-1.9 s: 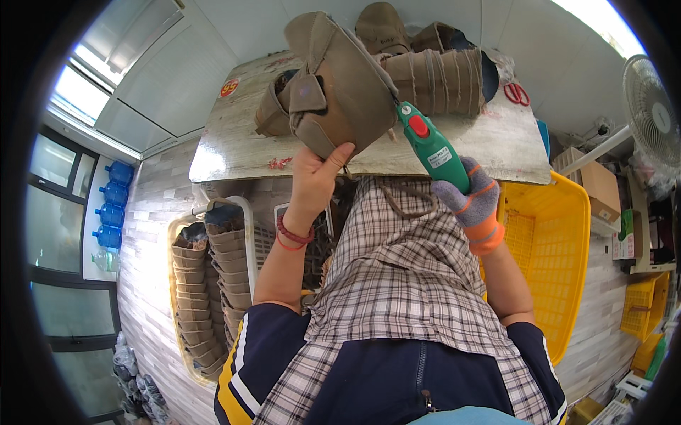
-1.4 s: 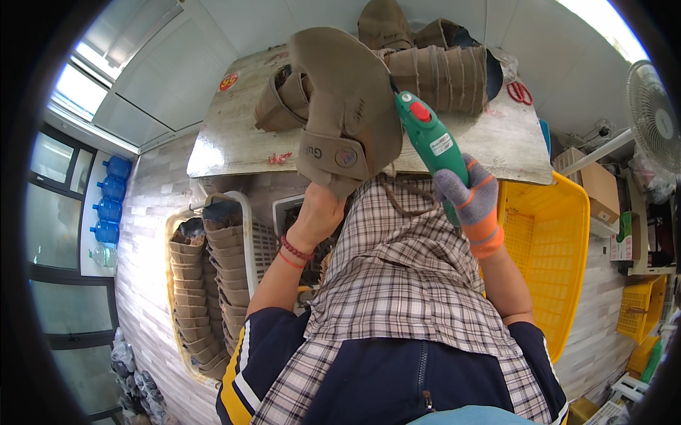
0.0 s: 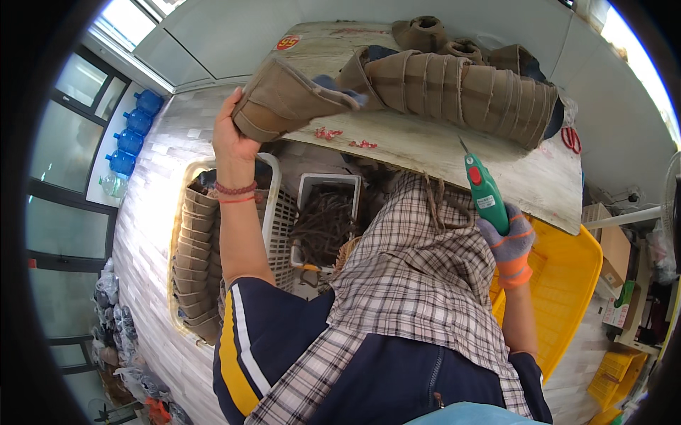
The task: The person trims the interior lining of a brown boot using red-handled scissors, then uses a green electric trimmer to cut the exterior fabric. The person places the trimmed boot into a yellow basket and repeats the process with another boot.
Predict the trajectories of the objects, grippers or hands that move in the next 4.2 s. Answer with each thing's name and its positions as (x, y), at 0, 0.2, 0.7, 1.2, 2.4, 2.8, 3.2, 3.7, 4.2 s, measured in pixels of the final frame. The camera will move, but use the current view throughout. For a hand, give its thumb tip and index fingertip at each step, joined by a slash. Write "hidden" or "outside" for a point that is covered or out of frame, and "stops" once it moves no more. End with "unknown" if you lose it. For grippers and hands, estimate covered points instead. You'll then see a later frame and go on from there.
green electric trimmer: (485, 195) (484, 198) (503, 213) (493, 211) (495, 193) (502, 187) (528, 183) (525, 210) (492, 200)
brown boot upper: (285, 100) (347, 114) (415, 132) (431, 144) (451, 115) (446, 122) (438, 131) (493, 53) (493, 53)
brown boot upper: (356, 76) (356, 76) (356, 76) (356, 76) (356, 76) (356, 76) (356, 76) (349, 83) (293, 79)
left hand: (241, 90)/(259, 81) (290, 98)/(310, 90) (360, 105)/(377, 103) (377, 113)/(396, 112) (431, 177)/(434, 162) (414, 184)/(436, 172) (397, 178)/(415, 162) (329, 71)/(315, 71) (263, 71)/(275, 65)
right hand: (478, 220)/(497, 204) (476, 223)/(500, 204) (495, 235)/(523, 216) (484, 236)/(509, 213) (485, 223)/(499, 205) (495, 217)/(499, 205) (521, 206)/(518, 202) (522, 227)/(516, 229) (485, 223)/(501, 209)

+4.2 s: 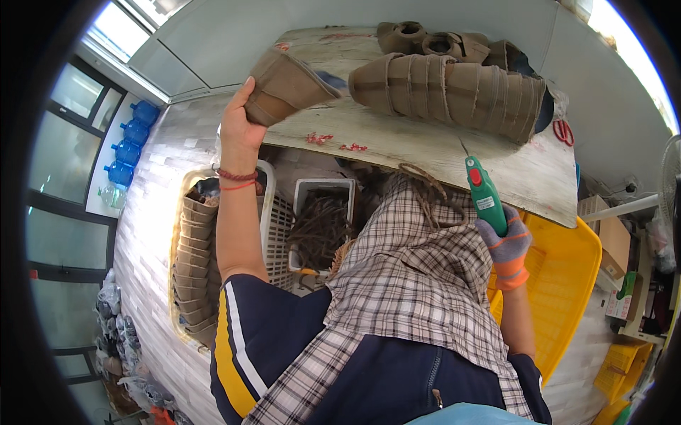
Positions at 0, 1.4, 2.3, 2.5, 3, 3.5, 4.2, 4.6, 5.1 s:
green electric trimmer: (485, 198) (483, 207) (479, 181) (481, 174) (513, 165) (520, 198) (470, 189) (478, 199) (482, 202)
brown boot upper: (285, 87) (415, 140) (416, 112) (412, 108) (422, 111) (443, 20) stops
brown boot upper: (368, 83) (368, 83) (368, 83) (368, 83) (368, 83) (366, 85) (295, 102) (358, 110) (366, 116)
left hand: (256, 80)/(266, 74) (368, 118)/(390, 111) (409, 168)/(411, 151) (407, 174)/(412, 161) (397, 165)/(412, 147) (359, 82)/(348, 79) (242, 91)/(255, 82) (308, 88)/(323, 85) (316, 91)/(333, 88)
right hand: (478, 221)/(495, 207) (473, 236)/(496, 209) (472, 213)/(482, 197) (476, 206)/(482, 195) (507, 189)/(504, 189) (514, 215)/(511, 217) (465, 218)/(487, 196) (474, 224)/(503, 200) (480, 228)/(505, 203)

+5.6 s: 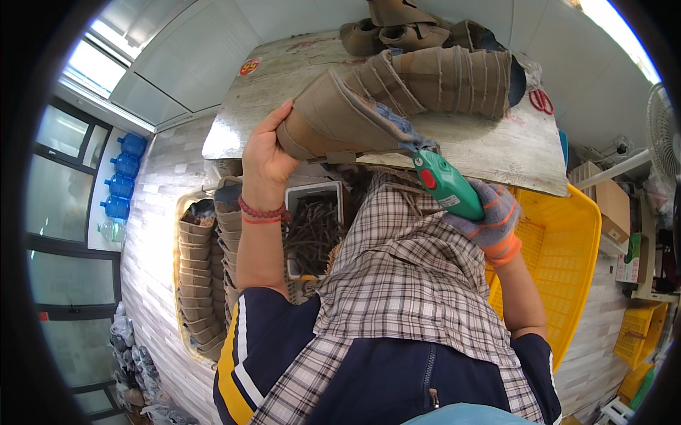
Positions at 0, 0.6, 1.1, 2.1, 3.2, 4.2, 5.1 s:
green electric trimmer: (448, 185) (432, 173) (432, 159) (445, 139) (506, 179) (484, 168) (468, 155)
brown boot upper: (336, 119) (318, 106) (332, 102) (362, 109) (416, 2) stops
brown boot upper: (349, 104) (349, 104) (349, 104) (349, 104) (349, 104) (336, 99) (241, 72)
brown boot upper: hidden hidden hidden hidden (356, 93) (360, 85) (284, 62)
left hand: (283, 104)/(302, 97) (282, 136)/(283, 106) (342, 162)/(339, 147) (357, 186)/(374, 165) (296, 111)/(292, 111) (337, 106)/(331, 94) (239, 76)/(239, 70)
right hand: (445, 218)/(468, 182) (429, 214)/(449, 173) (431, 200)/(443, 169) (452, 166)/(449, 172) (499, 197)/(496, 202) (479, 187)/(485, 189) (469, 179)/(483, 168)

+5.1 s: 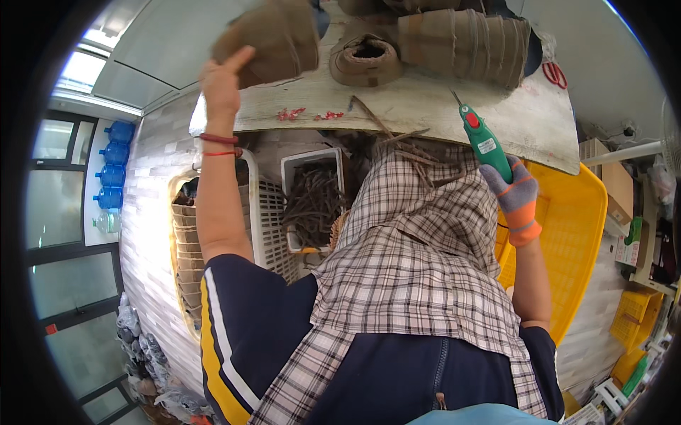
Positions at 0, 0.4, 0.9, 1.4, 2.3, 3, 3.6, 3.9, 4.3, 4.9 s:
green electric trimmer: (485, 145) (504, 145) (507, 171) (499, 169) (476, 153) (483, 134) (519, 117) (526, 138) (504, 142) (503, 163)
brown boot upper: (250, 48) (283, 79) (354, 104) (374, 111) (353, 106) (360, 96) (340, 95) (276, 17) (299, 17) (370, 61)
brown boot upper: (296, 37) (348, 39) (406, 79) (424, 85) (411, 60) (424, 46) (402, 50) (317, 2) (323, 9) (335, 22)
left hand: (248, 52)/(247, 45) (220, 65)/(236, 54) (302, 84)/(316, 78) (327, 85)/(348, 80) (338, 138)/(332, 97) (370, 166)/(376, 155) (333, 152)/(336, 132) (288, 31)/(276, 37) (241, 2)/outside (320, 42)/(331, 38)
right hand: (485, 169)/(498, 158) (497, 171)/(528, 147) (501, 197)/(530, 174) (492, 199)/(514, 170) (474, 191)/(480, 166) (481, 169)/(484, 157) (523, 140)/(511, 145) (523, 159)/(518, 156) (495, 169)/(514, 150) (495, 188)/(528, 164)

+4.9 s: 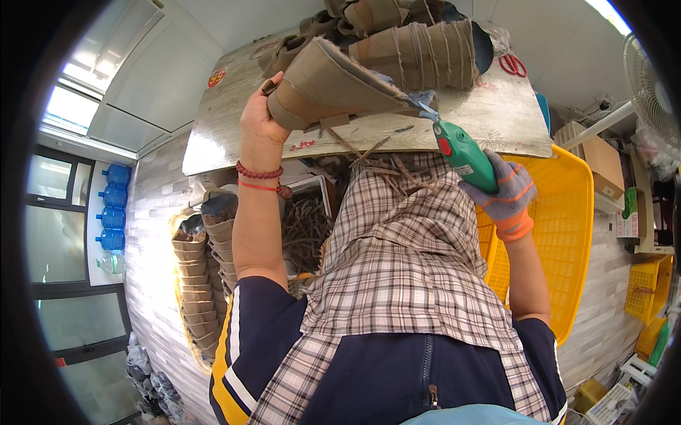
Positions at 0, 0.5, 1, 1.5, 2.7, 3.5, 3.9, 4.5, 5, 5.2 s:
green electric trimmer: (465, 156) (451, 156) (442, 145) (444, 126) (507, 134) (454, 155) (449, 165) (448, 171) (435, 161) (427, 156)
brown boot upper: (325, 85) (337, 94) (340, 77) (363, 66) (270, 11) hidden hidden hidden hidden hidden
brown boot upper: (311, 85) (311, 85) (311, 85) (311, 85) (311, 85) (275, 111) (318, 119) (336, 121) (334, 119) (331, 110)
left hand: (274, 76)/(284, 71) (285, 81)/(295, 76) (297, 77)/(312, 56) (357, 112)/(360, 92) (282, 44)/(274, 34) (237, 97)/(252, 91) (261, 115)/(273, 105) (285, 116)/(294, 108) (279, 113)/(297, 99) (281, 116)/(297, 94)
right hand: (463, 183)/(489, 151) (450, 187)/(470, 154) (439, 179)/(455, 149) (444, 159)/(452, 141) (513, 150)/(502, 164) (452, 180)/(465, 160) (449, 192)/(469, 159) (447, 197)/(468, 163) (433, 195)/(453, 156) (426, 191)/(444, 155)

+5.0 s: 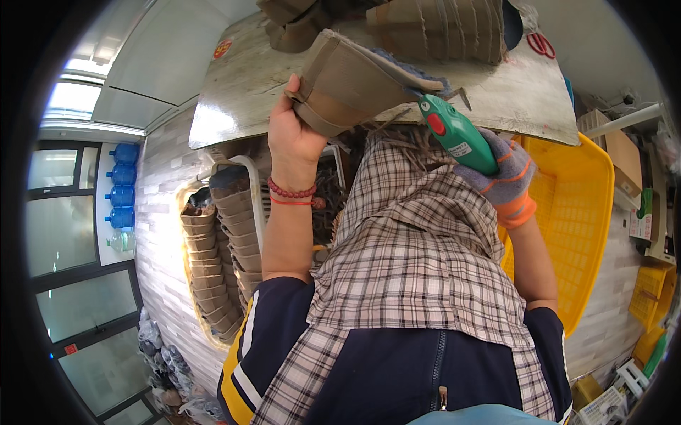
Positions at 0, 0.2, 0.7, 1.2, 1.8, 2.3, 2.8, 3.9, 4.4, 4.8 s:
green electric trimmer: (459, 135) (451, 129) (445, 110) (450, 90) (517, 100) (513, 130) (502, 126) (480, 118) (511, 120) (503, 125)
brown boot upper: (351, 85) (345, 72) (338, 45) (351, 44) (263, 74) (238, 97) stops
brown boot upper: (385, 27) (385, 27) (385, 27) (385, 27) (385, 27) (391, 30) (360, 65) (151, 86) (339, 36) (366, 37)
stack of nested brown boot uppers: (455, 28) (455, 28) (455, 28) (455, 28) (455, 28) (455, 23) (425, 46) (456, 31) stops
left hand: (291, 80)/(310, 65) (293, 82)/(310, 59) (347, 100)/(339, 67) (364, 129)/(372, 113) (284, 125)/(277, 115) (400, 43)/(392, 38) (367, 82)/(366, 69) (130, 114)/(135, 97) (268, 37)/(281, 28) (296, 35)/(313, 26)
right hand: (455, 170)/(478, 131) (449, 166)/(469, 129) (445, 149)/(459, 120) (452, 124)/(458, 116) (515, 120)/(511, 124) (511, 149)/(513, 154) (495, 147)/(506, 139) (475, 147)/(490, 124) (508, 152)/(538, 120) (499, 156)/(531, 122)

